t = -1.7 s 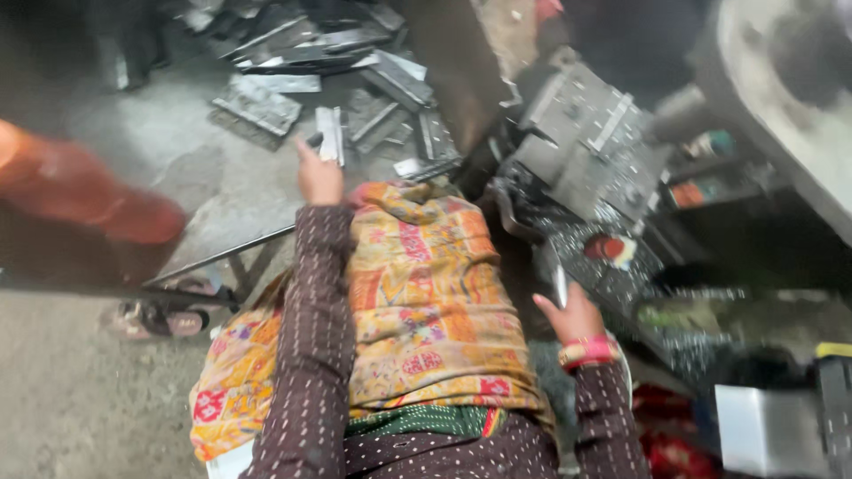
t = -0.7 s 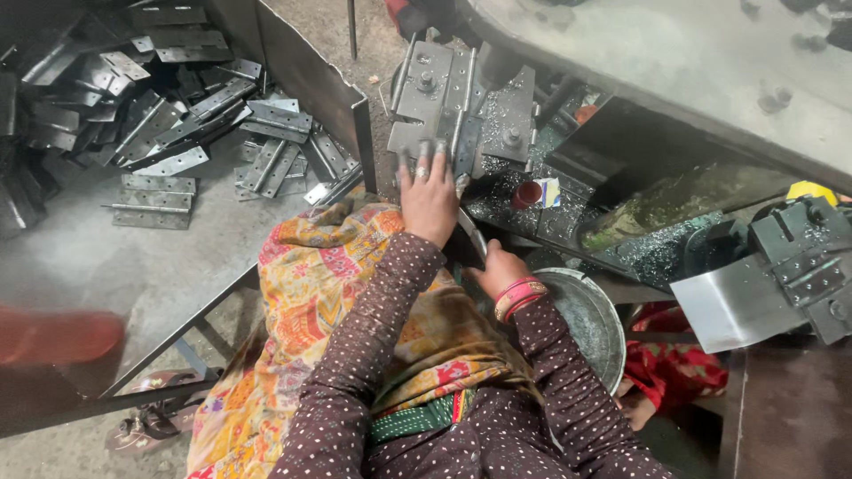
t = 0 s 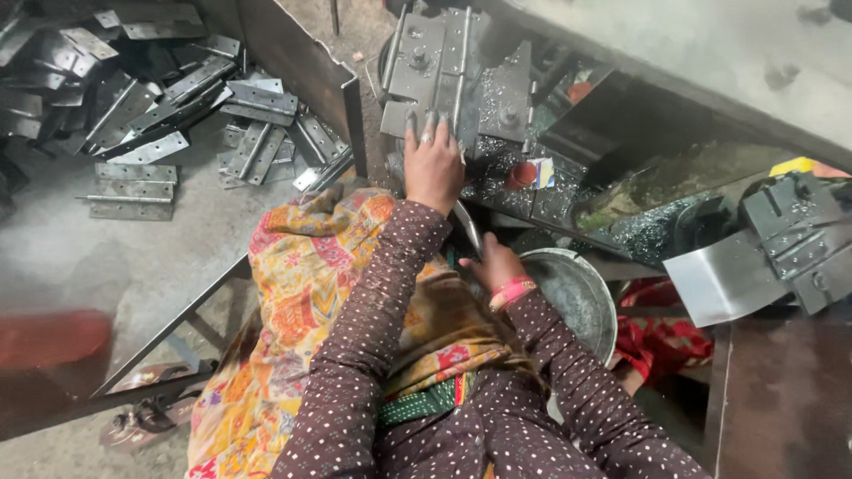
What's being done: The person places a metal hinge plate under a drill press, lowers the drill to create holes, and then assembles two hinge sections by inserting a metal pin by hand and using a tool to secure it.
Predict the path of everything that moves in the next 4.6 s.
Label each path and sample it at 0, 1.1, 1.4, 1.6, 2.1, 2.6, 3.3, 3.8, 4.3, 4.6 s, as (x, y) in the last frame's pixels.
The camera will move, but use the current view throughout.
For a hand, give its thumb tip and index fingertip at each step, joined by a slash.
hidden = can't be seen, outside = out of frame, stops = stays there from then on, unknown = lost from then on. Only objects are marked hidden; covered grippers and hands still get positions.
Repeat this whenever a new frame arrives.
steel hinge with holes: (455, 109) (460, 94) (461, 82) (461, 79) (466, 58) (459, 140) (431, 113) (453, 109) (457, 99) (461, 89)
left hand: (454, 152)/(447, 136) (453, 139)/(447, 131) (458, 127)/(453, 111) (455, 128)/(450, 113) (455, 102)/(451, 97) (455, 180)/(452, 163) (445, 135)/(446, 107) (450, 148)/(446, 122) (454, 136)/(445, 115) (450, 143)/(447, 126)
right hand: (462, 264)/(488, 250) (459, 269)/(480, 254) (466, 254)/(493, 235) (458, 272)/(480, 262) (460, 264)/(482, 252) (489, 214)/(520, 190) (487, 217)/(520, 196) (465, 242)/(492, 219) (466, 247)/(494, 230) (464, 263)/(486, 249)

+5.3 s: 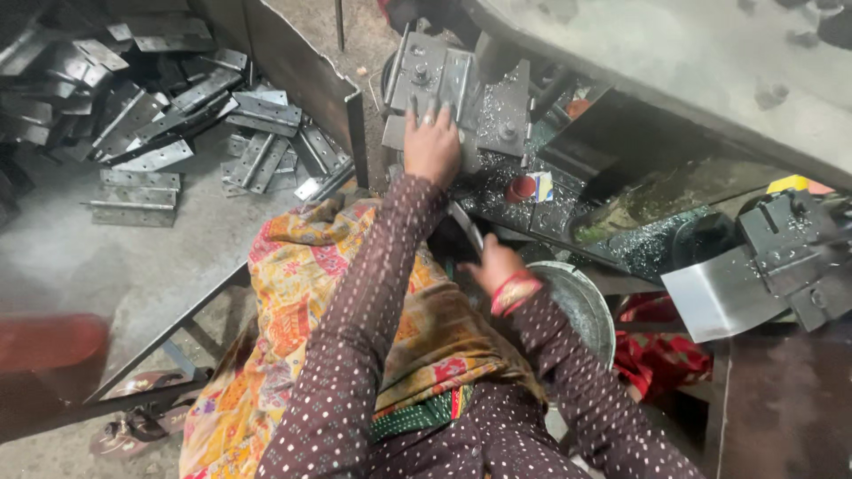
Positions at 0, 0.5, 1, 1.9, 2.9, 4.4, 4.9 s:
steel hinge with holes: (137, 196) (137, 196) (93, 207) (122, 236) (203, 204) (450, 127) (454, 118)
left hand: (452, 134)/(449, 121) (430, 137)/(429, 124) (158, 197)/(111, 186) (124, 243)/(98, 242) (202, 198)/(196, 198) (446, 152)/(439, 132) (455, 157)/(442, 144)

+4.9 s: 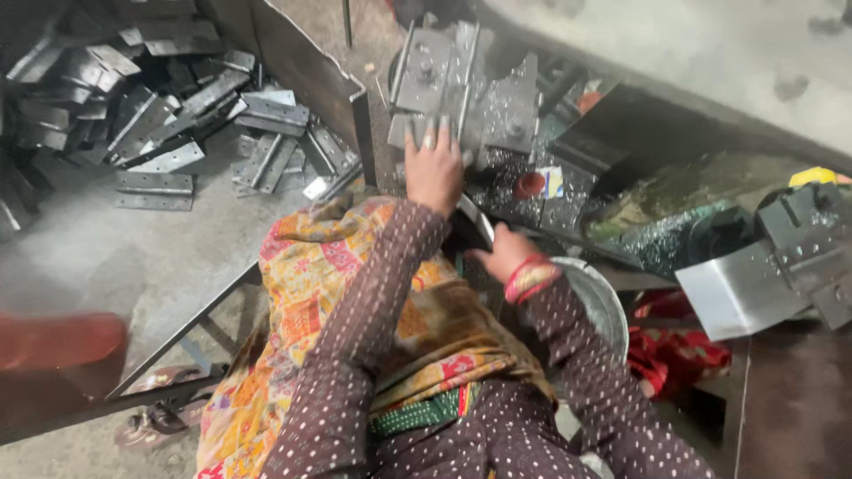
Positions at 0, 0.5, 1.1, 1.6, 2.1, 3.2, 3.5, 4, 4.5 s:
steel hinge with holes: (462, 116) (461, 103) (462, 86) (461, 84) (473, 164) (458, 123) (458, 117) (463, 109) (457, 86)
bent metal drill press lever: (477, 221) (473, 229) (471, 226) (469, 237) (479, 233) (467, 243) (471, 232) (470, 240) (466, 240)
left hand: (463, 155)/(450, 142) (461, 144)/(451, 129) (456, 122)/(451, 117) (454, 126)/(451, 118) (452, 182)/(455, 167) (455, 162)/(450, 139) (451, 161)/(447, 142) (453, 149)/(447, 137) (456, 142)/(453, 132)
right hand: (469, 259)/(499, 244) (469, 266)/(496, 249) (468, 266)/(495, 252) (461, 269)/(488, 257) (499, 218)/(533, 198) (463, 279)/(487, 248) (464, 270)/(492, 247) (464, 277)/(488, 259) (463, 275)/(488, 256)

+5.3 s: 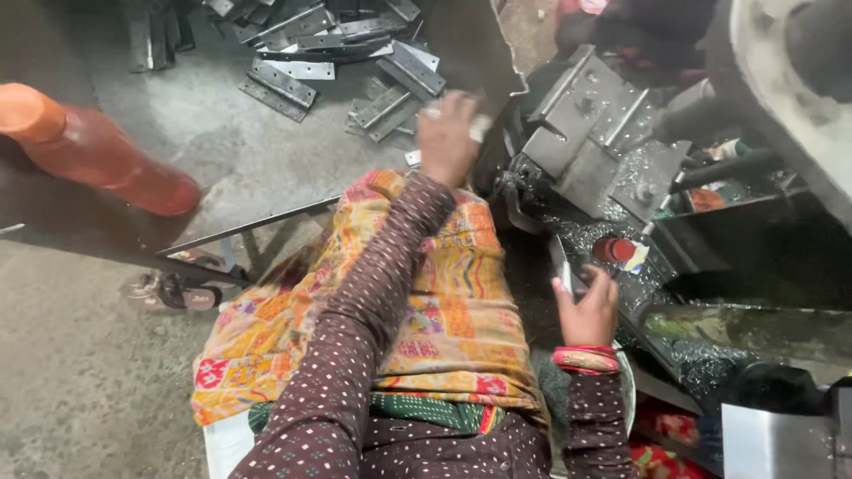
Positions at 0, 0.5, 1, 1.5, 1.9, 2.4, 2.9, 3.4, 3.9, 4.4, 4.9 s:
steel hinge with holes: (386, 112) (388, 109) (406, 112) (588, 165) (600, 156) (606, 152) (603, 156) (596, 164) (593, 157) stops
bent metal drill press lever: (559, 261) (548, 252) (555, 259) (558, 259) (559, 263) (544, 266) (535, 262) (545, 256) (548, 255) (534, 265) (530, 268)
left hand: (478, 127)/(472, 106) (375, 134)/(366, 119) (384, 117)/(381, 110) (568, 208)/(582, 183) (571, 204)/(575, 177) (572, 198)/(581, 172) (573, 206)/(580, 178) (580, 203)/(578, 179) (573, 204)/(572, 183) stops
right hand: (558, 283)/(589, 270) (548, 275)/(578, 261) (548, 278)/(577, 265) (546, 276)/(574, 264) (542, 280)/(574, 266) (528, 289)/(556, 285) (519, 283)/(539, 283) (521, 286)/(555, 279) (525, 288)/(557, 280) (513, 298)/(542, 292) (514, 297)/(538, 291)

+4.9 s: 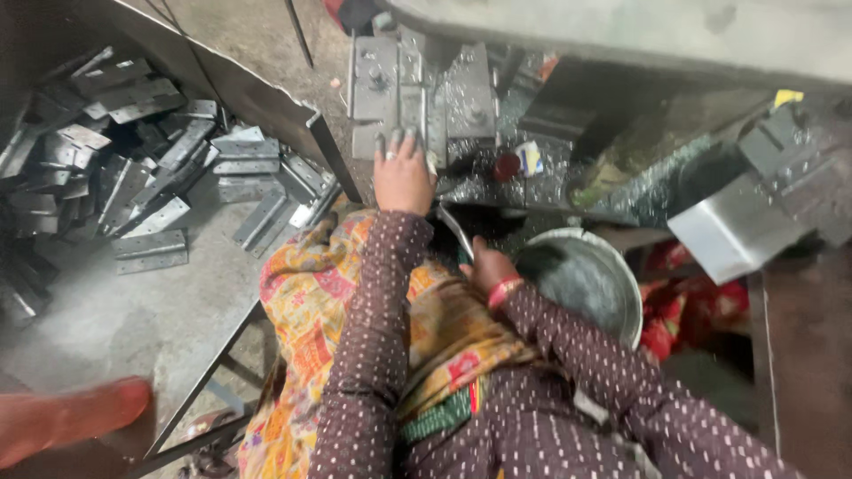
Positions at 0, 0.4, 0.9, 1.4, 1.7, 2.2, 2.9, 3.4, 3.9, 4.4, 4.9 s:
steel hinge with holes: (423, 118) (422, 116) (419, 97) (421, 88) (421, 80) (419, 77) (444, 155) (403, 132) (416, 115) (418, 104) (419, 96)
bent metal drill press lever: (458, 234) (457, 234) (457, 222) (456, 219) (456, 232) (456, 238) (459, 220) (458, 221) (454, 225) (455, 213) (457, 217)
left hand: (430, 174)/(418, 152) (428, 167)/(419, 152) (421, 141)/(415, 129) (424, 134)/(420, 122) (421, 135)/(417, 125) (415, 118)/(415, 113) (423, 174)/(424, 166) (400, 159)/(391, 127) (422, 159)/(410, 128) (422, 141)/(410, 120) (421, 137)/(414, 120)
right hand: (462, 266)/(478, 247) (461, 266)/(476, 250) (462, 259)/(481, 239) (461, 255)/(481, 236) (457, 267)/(477, 246) (458, 267)/(473, 249) (474, 213)/(508, 183) (471, 218)/(501, 188) (457, 249)/(478, 215) (458, 248)/(480, 226) (463, 259)/(484, 234)

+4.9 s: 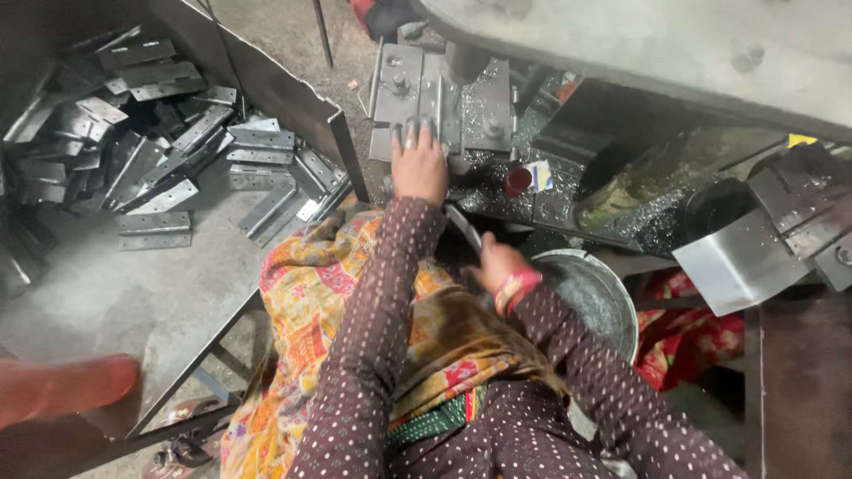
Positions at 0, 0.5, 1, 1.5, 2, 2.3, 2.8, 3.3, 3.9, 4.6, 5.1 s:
steel hinge with holes: (438, 106) (441, 92) (429, 75) (431, 76) (431, 76) (431, 76) (431, 76) (431, 76) hidden hidden hidden
steel hinge with holes: (272, 213) (272, 213) (272, 213) (268, 210) (266, 168) (397, 146) (432, 130) (434, 118) (437, 123) (436, 113) (437, 96)
bent metal drill press lever: (465, 228) (462, 236) (462, 239) (460, 236) (462, 238) (465, 239) (462, 237) (465, 222) (466, 230) (464, 247) (465, 234)
left hand: (436, 146)/(431, 129) (435, 142)/(432, 130) (428, 132)/(426, 135) (251, 209)/(248, 190) (265, 186)/(254, 158) (406, 166)/(392, 143) (433, 154)/(428, 133) (435, 154)/(429, 141) (437, 158)/(429, 149) (434, 155)/(428, 137) (442, 140)/(435, 131)
right hand: (467, 270)/(489, 247) (461, 279)/(485, 256) (460, 274)/(482, 262) (460, 261)/(480, 238) (457, 262)/(476, 238) (461, 264)/(479, 241) (461, 273)/(481, 253) (464, 261)/(490, 241) (465, 267)/(490, 248) (464, 279)/(485, 266) (463, 271)/(485, 251)

